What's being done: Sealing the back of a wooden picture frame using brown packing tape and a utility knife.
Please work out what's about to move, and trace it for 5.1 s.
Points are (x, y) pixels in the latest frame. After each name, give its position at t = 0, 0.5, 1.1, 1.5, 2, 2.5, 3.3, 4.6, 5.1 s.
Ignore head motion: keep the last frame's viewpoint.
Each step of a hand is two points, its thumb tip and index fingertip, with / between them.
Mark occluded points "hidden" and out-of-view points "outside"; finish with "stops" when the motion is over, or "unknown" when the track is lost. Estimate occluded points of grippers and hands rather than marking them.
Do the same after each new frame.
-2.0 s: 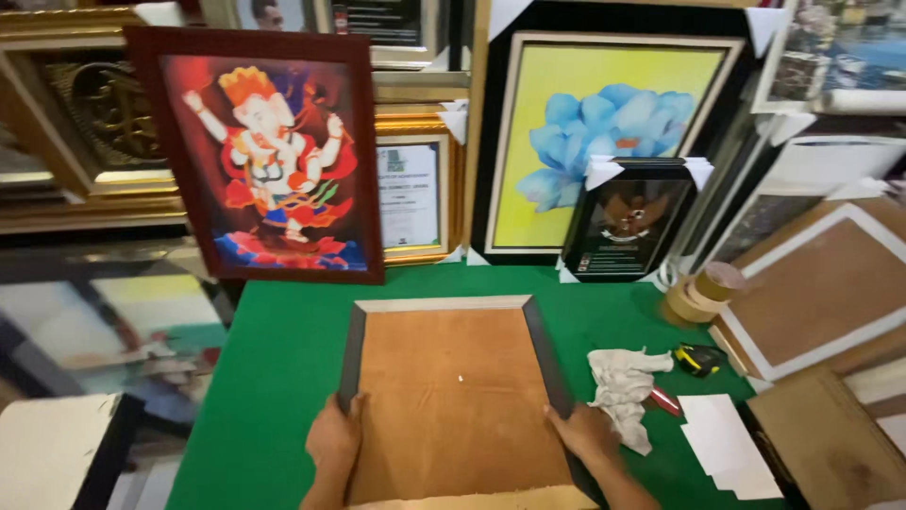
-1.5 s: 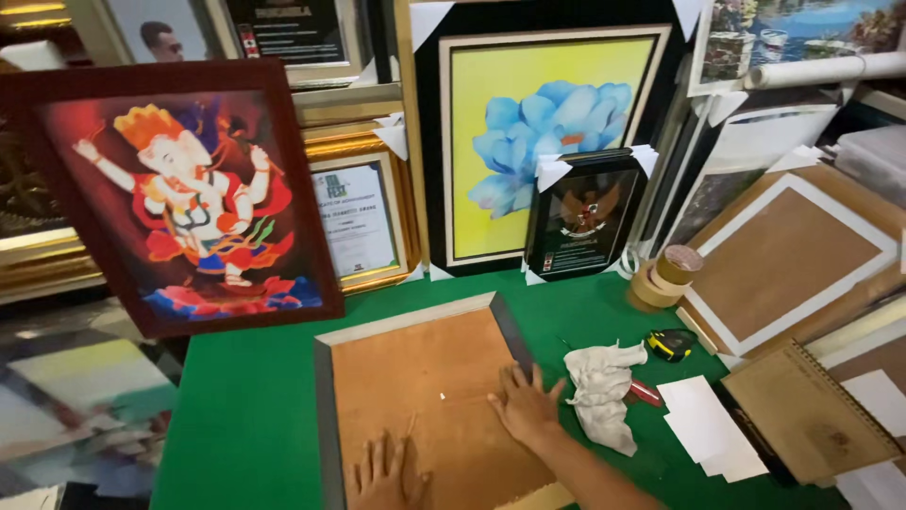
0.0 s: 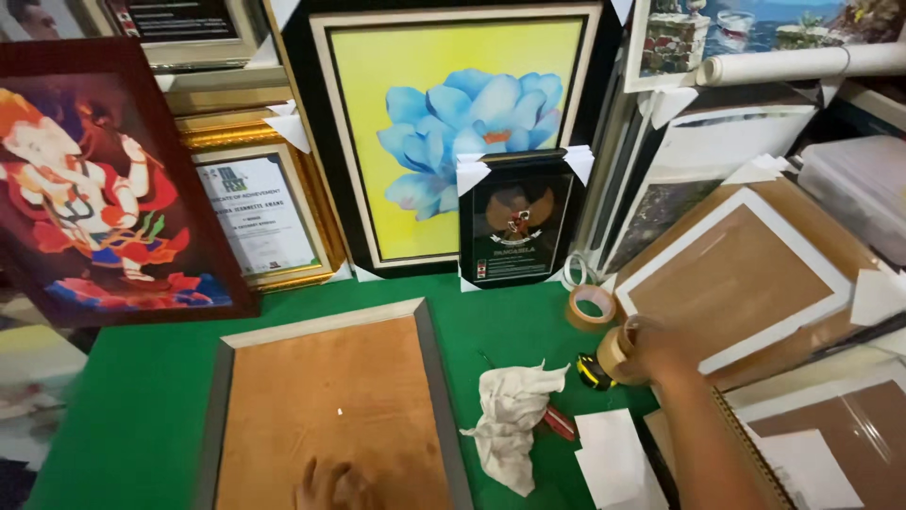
brown packing tape roll: (590, 306) (552, 317) (296, 468) (219, 480) outside (226, 489) (249, 481) (225, 468) (224, 464)
nearly empty brown tape roll: (636, 337) (339, 326) stops
left hand: (363, 480)/(355, 464) outside/(322, 488) outside/(267, 496) outside/(191, 496) outside outside/(177, 495) outside/(197, 481) outside/(204, 505) outside/(201, 509)
right hand: (622, 344)/(630, 335) (540, 317)/(551, 311) (334, 476)/(318, 430) outside outside outside/(163, 470) (199, 507)/(211, 445) outside outside/(213, 471)

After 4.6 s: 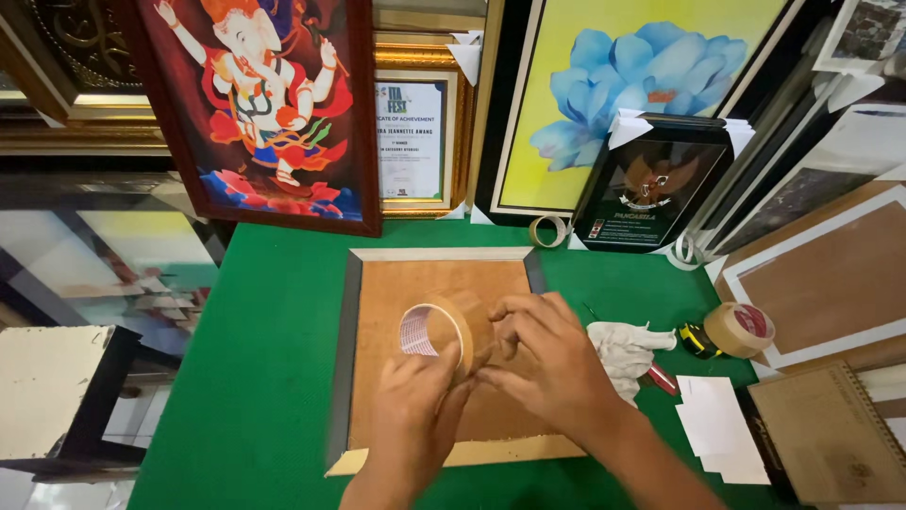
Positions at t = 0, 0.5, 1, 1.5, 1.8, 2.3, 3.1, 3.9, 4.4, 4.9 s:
brown packing tape roll: (446, 334) (448, 329) (450, 339) (458, 346) (445, 344) (443, 334) (445, 326) (448, 341) (329, 442) (275, 456)
left hand: (469, 379)/(463, 350) (475, 376)/(467, 351) (473, 381)/(472, 365) (485, 390)/(480, 363) (471, 381)/(469, 351) (475, 378)/(470, 349) (475, 374)/(468, 344) (472, 380)/(469, 351) (359, 460)/(355, 421) (303, 438)/(292, 421)
right hand: (474, 370)/(516, 355) (479, 367)/(509, 313) (505, 341)/(508, 297) (513, 345)/(512, 314) (503, 349)/(507, 312) (492, 348)/(514, 335) (496, 344)/(516, 294) (494, 344)/(490, 329) (560, 398)/(558, 398) (587, 428)/(585, 439)

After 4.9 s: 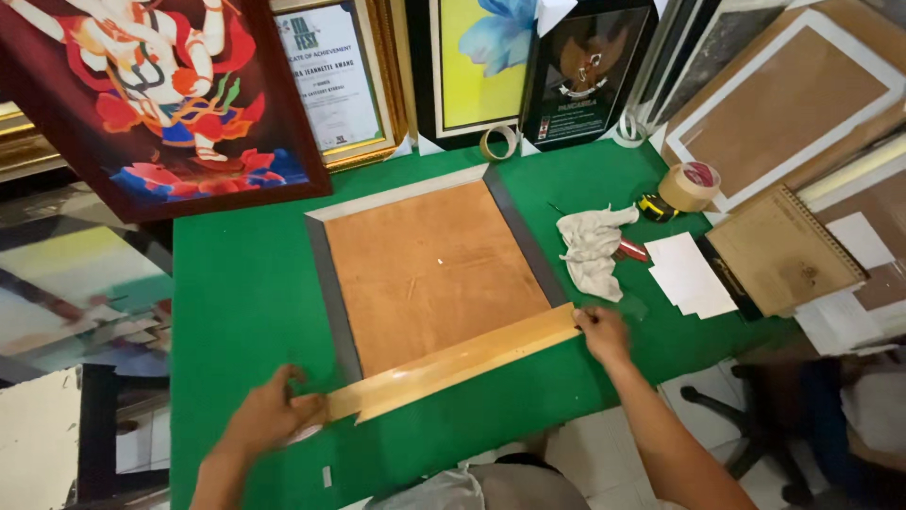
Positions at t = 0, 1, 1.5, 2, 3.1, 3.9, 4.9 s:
brown packing tape roll: (302, 421) (303, 424) (311, 422) (310, 420) (317, 419) (307, 420) (276, 428)
white cloth rag: (592, 248) (592, 248) (592, 248) (592, 248) (555, 360) (608, 337) (600, 347)
left hand: (322, 397)/(306, 386) (322, 403)/(301, 391) (332, 398)/(312, 387) (330, 400)/(316, 392) (348, 394)/(337, 375) (331, 389)/(332, 359) (301, 398)/(303, 377)
right hand: (577, 311)/(577, 321) (571, 310)/(577, 314) (567, 317)/(579, 327) (568, 293)/(593, 297) (476, 369)/(478, 343) (576, 352)/(567, 314) (541, 356)/(549, 337)

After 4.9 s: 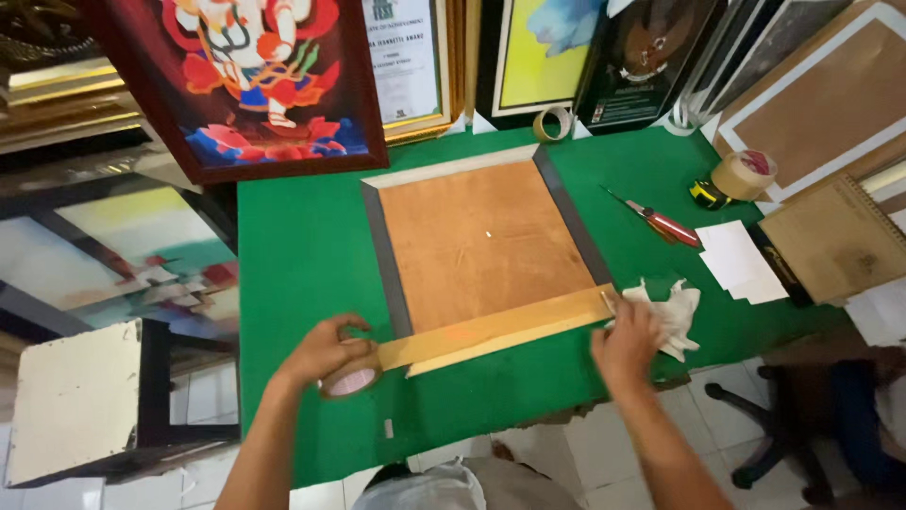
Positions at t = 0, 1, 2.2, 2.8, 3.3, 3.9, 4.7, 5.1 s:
white cloth rag: (662, 315) (648, 321) (627, 333) (581, 327) (572, 337) (572, 339) (571, 340) (516, 344)
left hand: (374, 346)/(372, 329) (368, 349)/(363, 331) (388, 347)/(371, 331) (380, 339)/(381, 314) (386, 343)/(386, 314) (372, 336)/(363, 313) (387, 343)/(380, 302) (385, 344)/(387, 305)
right hand: (597, 325)/(605, 308) (501, 333)/(502, 337) (563, 317)/(576, 299) (571, 332)/(571, 298) (561, 337)/(564, 302) (567, 339)/(570, 301) (565, 340)/(569, 301) (510, 320)/(507, 291)

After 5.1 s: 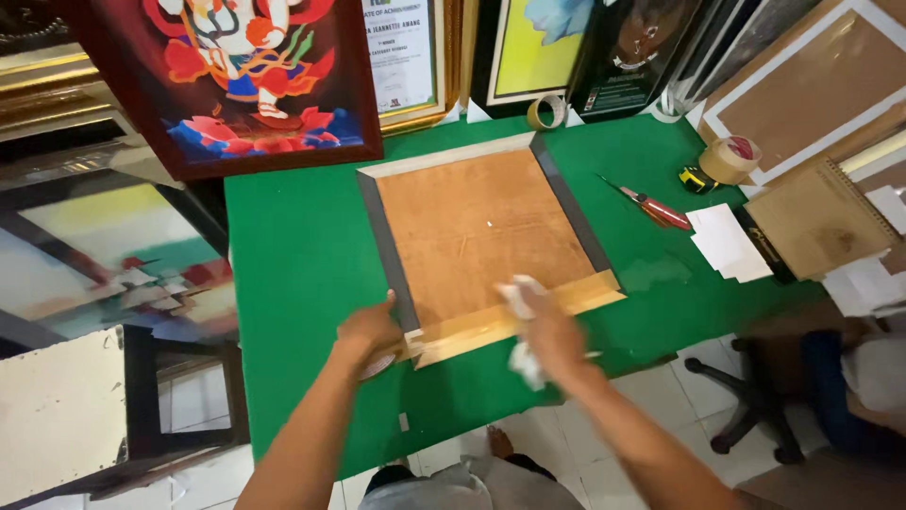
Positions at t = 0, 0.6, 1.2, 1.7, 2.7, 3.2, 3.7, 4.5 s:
brown packing tape roll: (378, 360) (372, 359) (360, 357) (354, 362) (365, 347) (378, 338) (406, 345) (358, 368)
white cloth rag: (527, 331) (569, 334) (515, 362) (444, 377) (510, 369) (621, 333) (645, 300) (645, 300)
red utility knife: (658, 208) (658, 208) (658, 208) (658, 208) (658, 208) (658, 208) (641, 205) (433, 347)
left hand: (401, 339)/(397, 300) (400, 339)/(387, 299) (385, 346)/(385, 292) (383, 351)/(383, 287) (404, 352)/(401, 303) (411, 323)/(384, 288) (399, 336)/(389, 289) (388, 327)/(391, 310)
right hand: (525, 308)/(518, 280) (564, 295)/(561, 304) (508, 319)/(499, 329) (425, 383)/(399, 344) (525, 345)/(531, 300) (646, 293)/(632, 272) (658, 212)/(666, 214) (440, 370)/(440, 330)

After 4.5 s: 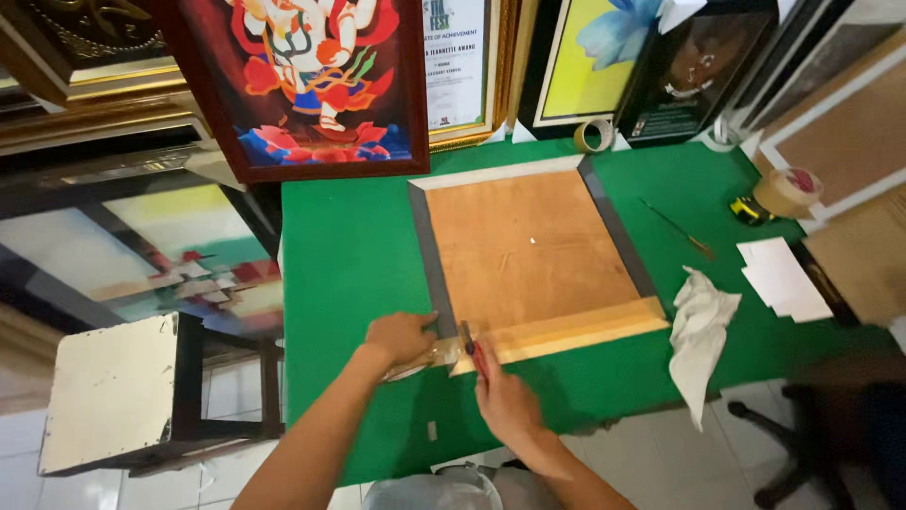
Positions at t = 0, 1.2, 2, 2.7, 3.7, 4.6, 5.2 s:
brown packing tape roll: (406, 366) (413, 359) (364, 315) stops
tan tape roll with red label: (788, 191) (788, 191) (788, 191) (790, 186) (570, 238) (480, 405) (494, 416)
red utility knife: (476, 354) (447, 381) (582, 290) (664, 256) stops
left hand: (434, 331)/(437, 315) (430, 332)/(434, 314) (382, 342)/(383, 332) (555, 246)/(542, 237) (592, 218)/(576, 223) (469, 351)/(479, 372) (518, 434)/(496, 421)
right hand: (482, 378)/(484, 338) (453, 431)/(453, 381) (589, 303)/(589, 315) (790, 196)/(802, 171) (664, 210)/(677, 197) (507, 380)/(488, 361) (497, 372)/(493, 378)

